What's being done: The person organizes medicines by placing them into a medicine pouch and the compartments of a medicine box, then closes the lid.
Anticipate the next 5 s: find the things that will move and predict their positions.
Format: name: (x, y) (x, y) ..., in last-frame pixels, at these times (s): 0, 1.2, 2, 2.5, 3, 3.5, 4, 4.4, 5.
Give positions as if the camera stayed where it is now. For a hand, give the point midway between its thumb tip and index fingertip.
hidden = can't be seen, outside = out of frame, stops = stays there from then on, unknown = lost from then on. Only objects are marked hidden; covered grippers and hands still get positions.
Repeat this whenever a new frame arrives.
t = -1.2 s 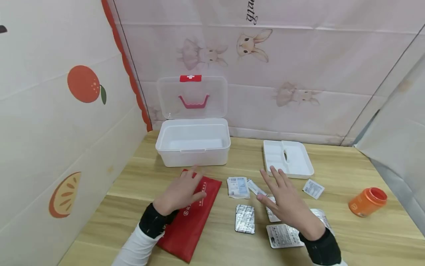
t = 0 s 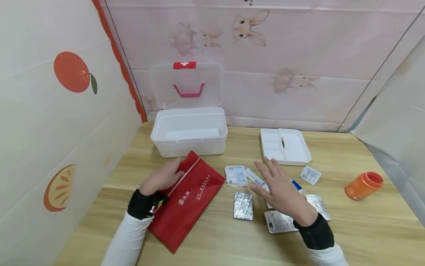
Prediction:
red zip pouch: (185, 201) (201, 197) (215, 183) (208, 188) stops
left hand: (183, 169) (206, 176) (195, 167) (200, 181) (202, 186) (199, 197) (190, 190) (192, 180) (192, 181)
right hand: (250, 174) (223, 191) (232, 189) (222, 197) (218, 195) (207, 210) (210, 215) stops

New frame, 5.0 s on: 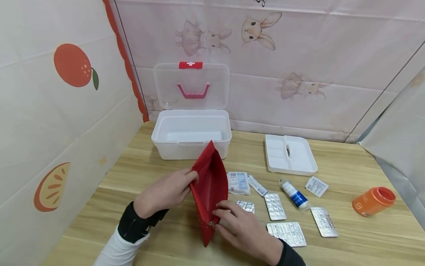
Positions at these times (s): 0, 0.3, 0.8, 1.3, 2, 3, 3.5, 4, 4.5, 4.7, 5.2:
small silver blister pack: (275, 207) (275, 207) (275, 207) (271, 204) (273, 199) (272, 184) (262, 179) (252, 180) (228, 191) (226, 195) (224, 193)
right hand: (210, 221) (224, 204) (263, 195) (264, 205) (269, 195) (265, 186) (254, 182) (244, 188) (221, 198) (219, 201) (219, 195)

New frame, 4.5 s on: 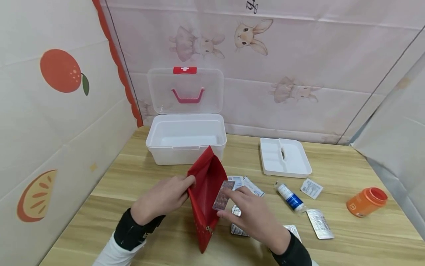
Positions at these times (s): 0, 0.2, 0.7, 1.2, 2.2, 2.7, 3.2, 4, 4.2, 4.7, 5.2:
small silver blister pack: (224, 195) (221, 199) (220, 198) (215, 194) hidden hidden (202, 197) stops
right hand: (217, 202) (215, 205) (215, 199) (210, 196) (198, 204) (199, 194) (237, 178) (293, 173) (288, 172) (265, 187) (236, 223)

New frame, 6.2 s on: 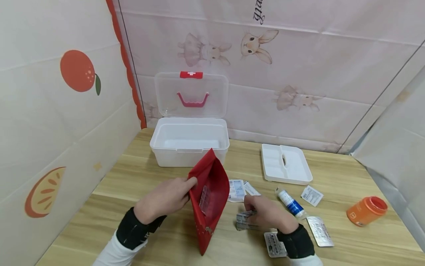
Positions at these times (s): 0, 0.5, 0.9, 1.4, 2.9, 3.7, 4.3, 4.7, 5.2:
silver foil blister pack: (246, 220) (251, 189) (243, 178) (220, 179) (207, 199) stops
right hand: (245, 215) (249, 183) (239, 177) (215, 185) (210, 193) (215, 191) (228, 198) (235, 214) (254, 224)

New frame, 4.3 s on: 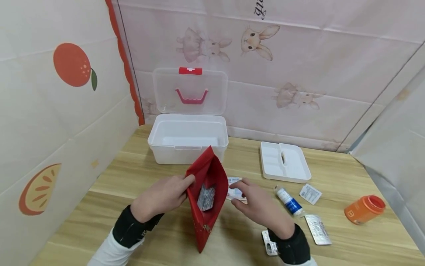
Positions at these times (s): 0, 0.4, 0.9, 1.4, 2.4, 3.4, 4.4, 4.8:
large silver blister pack: (272, 243) (272, 243) (272, 243) (280, 242) (269, 230) (259, 194) (228, 183) (221, 183)
right hand: (227, 196) (234, 212) (253, 222) (261, 227) (255, 222) (259, 183) (224, 187) (215, 190)

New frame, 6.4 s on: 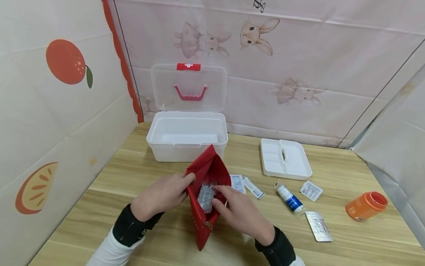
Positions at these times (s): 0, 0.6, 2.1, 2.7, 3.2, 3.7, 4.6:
silver printed blister pack: (319, 226) (319, 226) (319, 226) (319, 228) (319, 224) (317, 200) (300, 167)
right hand: (209, 195) (222, 187) (313, 197) (310, 215) (308, 211) (308, 187) (300, 161)

